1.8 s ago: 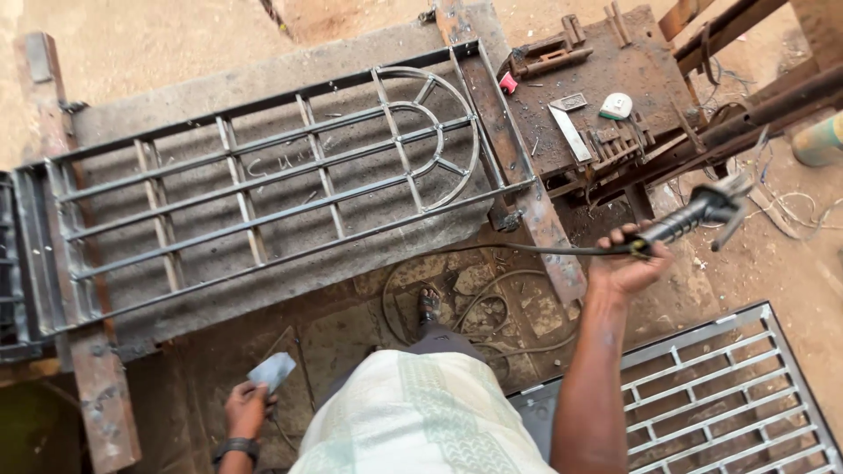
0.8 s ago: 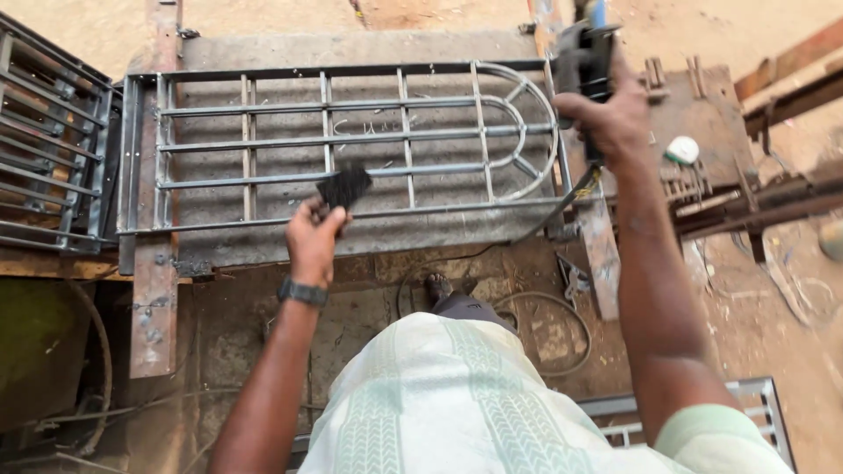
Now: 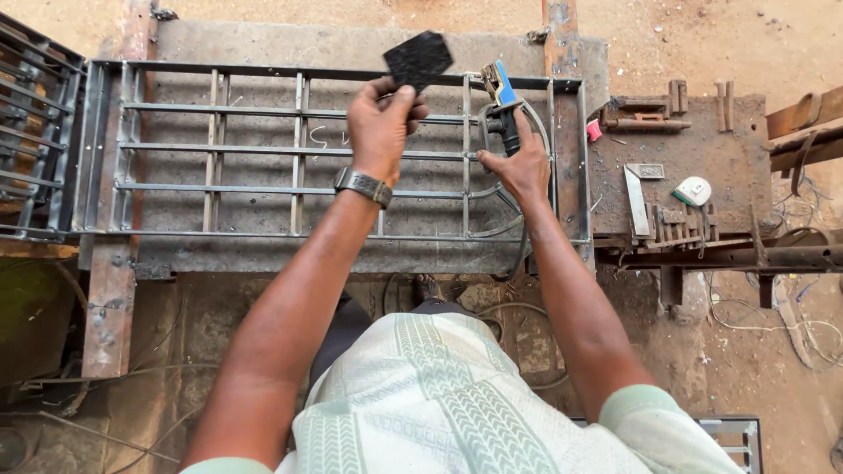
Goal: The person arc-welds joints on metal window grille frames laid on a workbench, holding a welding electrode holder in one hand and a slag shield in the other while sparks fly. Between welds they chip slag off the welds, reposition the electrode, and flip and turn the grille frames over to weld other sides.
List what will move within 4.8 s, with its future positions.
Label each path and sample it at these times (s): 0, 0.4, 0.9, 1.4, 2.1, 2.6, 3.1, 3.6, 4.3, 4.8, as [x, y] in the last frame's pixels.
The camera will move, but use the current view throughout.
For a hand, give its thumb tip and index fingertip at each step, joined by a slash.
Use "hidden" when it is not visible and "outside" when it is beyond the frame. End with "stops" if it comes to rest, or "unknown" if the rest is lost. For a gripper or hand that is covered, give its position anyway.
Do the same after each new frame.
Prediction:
blue and black electrode holder: [502, 108] [506, 126] [505, 121] [506, 123] [507, 121] [508, 123] [506, 131] [506, 128] [529, 122] [503, 142]
dark welding glass shield: [419, 61] [479, 89] [477, 98] [477, 101] [478, 102] [478, 104] [478, 105] [479, 104] [406, 85] [412, 93]
left hand: [407, 91]/[401, 84] [454, 115]/[454, 100] [454, 125]/[455, 107] [455, 125]/[456, 111] [456, 126]/[457, 111] [457, 127]/[456, 109] [456, 126]/[458, 113] [457, 126]/[457, 113] [405, 111]/[396, 105] [412, 119]/[404, 112]
right hand: [480, 157]/[520, 108] [478, 158]/[519, 111] [482, 160]/[519, 111] [479, 161]/[518, 112] [477, 163]/[518, 115] [477, 165]/[517, 116] [477, 166]/[517, 118] [476, 166]/[518, 121] [499, 167]/[548, 125] [481, 195]/[519, 145]

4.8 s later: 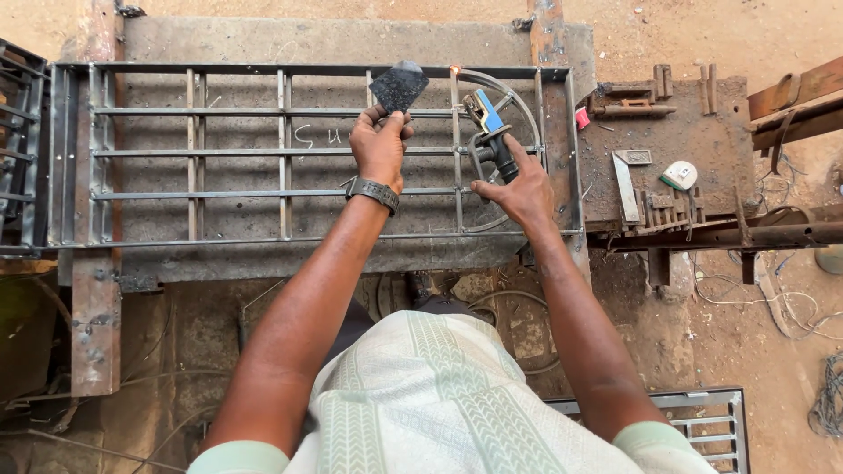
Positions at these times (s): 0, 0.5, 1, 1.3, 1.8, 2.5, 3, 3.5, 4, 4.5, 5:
blue and black electrode holder: [493, 133] [497, 148] [496, 149] [495, 150] [495, 149] [492, 134] [497, 151] [496, 152] [496, 155] [537, 136] [562, 167]
dark welding glass shield: [398, 87] [465, 122] [463, 126] [461, 126] [461, 124] [405, 96] [471, 122] [469, 123] [468, 123] [426, 114] [425, 107]
left hand: [399, 114]/[391, 106] [443, 144]/[444, 133] [441, 147]/[442, 139] [442, 147]/[441, 137] [441, 146]/[439, 136] [401, 123]/[396, 117] [449, 142]/[450, 132] [446, 143]/[447, 134] [445, 144]/[446, 135] [419, 139]/[416, 129] [422, 131]/[417, 127]
right hand: [473, 189]/[509, 136] [472, 193]/[506, 140] [471, 195]/[505, 142] [470, 197]/[504, 143] [471, 197]/[506, 143] [471, 187]/[507, 140] [468, 188]/[506, 140] [469, 190]/[505, 143] [468, 192]/[505, 146] [500, 184]/[552, 148] [527, 201]/[577, 177]

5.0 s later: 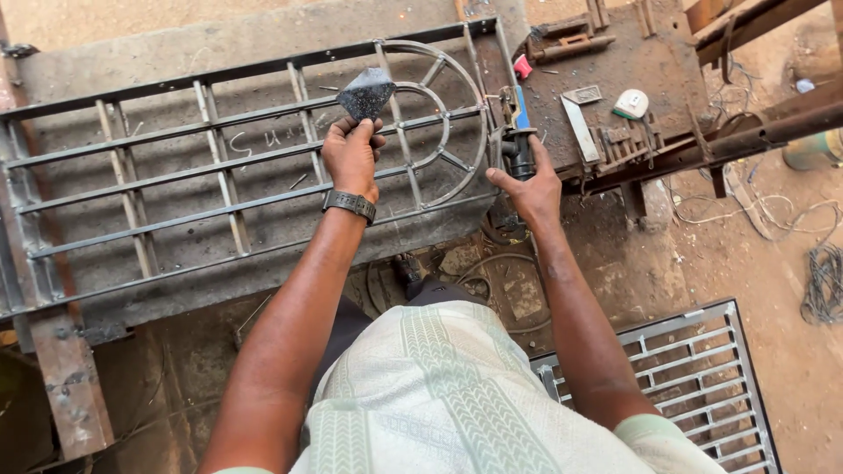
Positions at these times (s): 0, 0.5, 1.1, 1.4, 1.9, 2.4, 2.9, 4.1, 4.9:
blue and black electrode holder: [518, 132] [511, 134] [515, 155] [515, 156] [514, 156] [513, 156] [514, 156] [505, 140] [471, 163]
dark welding glass shield: [366, 95] [459, 104] [498, 128] [497, 127] [495, 127] [494, 127] [493, 127] [402, 91] [367, 109]
left hand: [368, 120]/[362, 117] [440, 133]/[437, 121] [470, 147]/[473, 136] [470, 146]/[475, 133] [470, 146]/[473, 133] [468, 145]/[471, 133] [467, 145]/[470, 134] [400, 118]/[393, 114] [362, 134]/[358, 129]
right hand: [489, 173]/[535, 139] [482, 180]/[530, 140] [480, 183]/[530, 141] [482, 184]/[529, 142] [480, 184]/[528, 143] [478, 186]/[527, 143] [479, 187]/[526, 143] [479, 186]/[522, 146] [445, 206]/[493, 173]

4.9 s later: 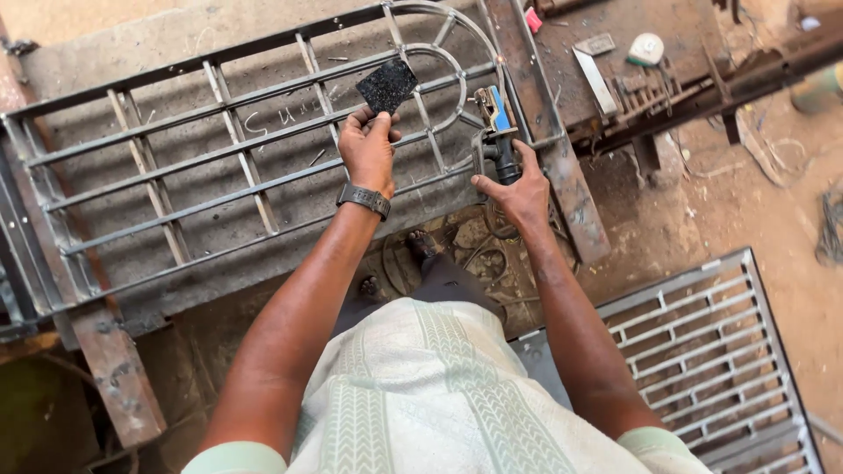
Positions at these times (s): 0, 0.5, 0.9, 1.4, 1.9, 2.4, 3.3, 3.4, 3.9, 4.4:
blue and black electrode holder: [497, 133] [519, 151] [495, 166] [461, 145] [460, 163] [458, 165] [461, 154] [459, 145] [452, 146] [460, 163]
dark welding glass shield: [387, 86] [386, 94] [379, 94] [370, 103] [432, 136] [431, 136] [424, 124] [395, 116] [378, 107] [432, 136]
left hand: [384, 112]/[379, 108] [379, 120]/[375, 115] [373, 122]/[369, 117] [365, 129]/[360, 123] [405, 153]/[409, 140] [407, 154]/[411, 141] [400, 150]/[401, 139] [384, 141]/[383, 131] [370, 132]/[365, 125] [406, 154]/[410, 141]
right hand: [474, 179]/[518, 141] [482, 187]/[534, 165] [465, 205]/[515, 179] [434, 190]/[482, 156] [427, 189]/[476, 154] stops

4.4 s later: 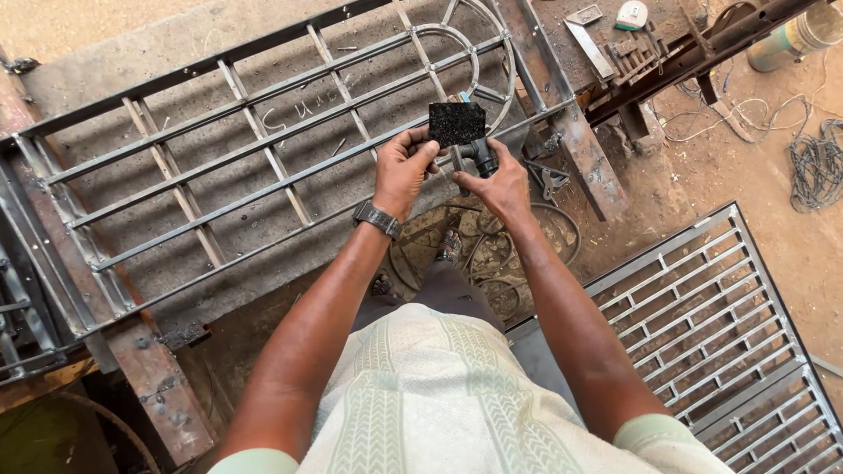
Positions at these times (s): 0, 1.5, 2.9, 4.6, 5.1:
blue and black electrode holder: [479, 150] [476, 149] [677, 247] hidden hidden
dark welding glass shield: [457, 124] [451, 123] [323, 269] outside outside
left hand: [434, 145]/[435, 132] [432, 144]/[431, 135] [312, 288]/[312, 285] outside outside
right hand: [454, 178]/[492, 141] [454, 183]/[490, 143] [657, 263]/[660, 243] unknown

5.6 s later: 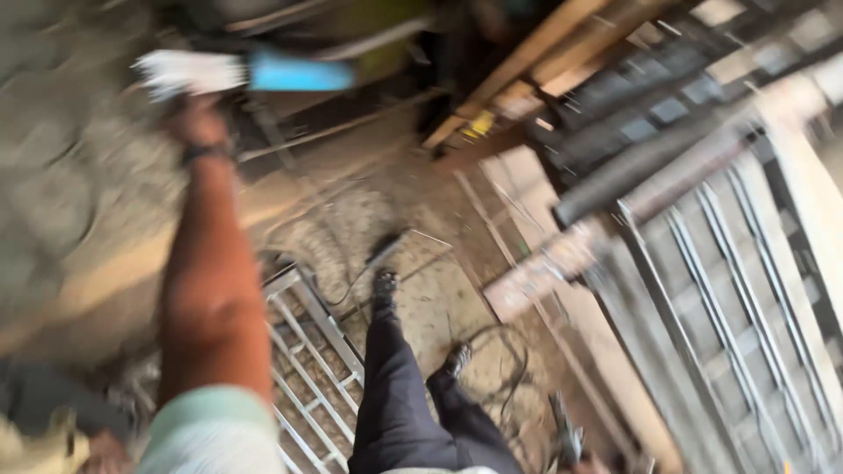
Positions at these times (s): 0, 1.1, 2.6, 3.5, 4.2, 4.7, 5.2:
blue and black electrode holder: [565, 429] [597, 367] [617, 447] outside outside outside [671, 445]
dark welding glass shield: hidden hidden hidden [514, 236] [623, 256] [748, 329] [808, 402]
long welding electrode rod: hidden [590, 290] [597, 300] outside outside [766, 464] [760, 446]
left hand: [233, 74]/[240, 87] [551, 276]/[543, 267] [578, 280]/[553, 244] [524, 219]/[546, 212] [630, 236]/[625, 232] [733, 310]/[734, 304] [787, 374]/[784, 371]
right hand: [561, 457]/[569, 447] [567, 399]/[604, 374] outside/[608, 421] outside [609, 473]/outside [632, 411]/[640, 469] [642, 373]/[636, 435]

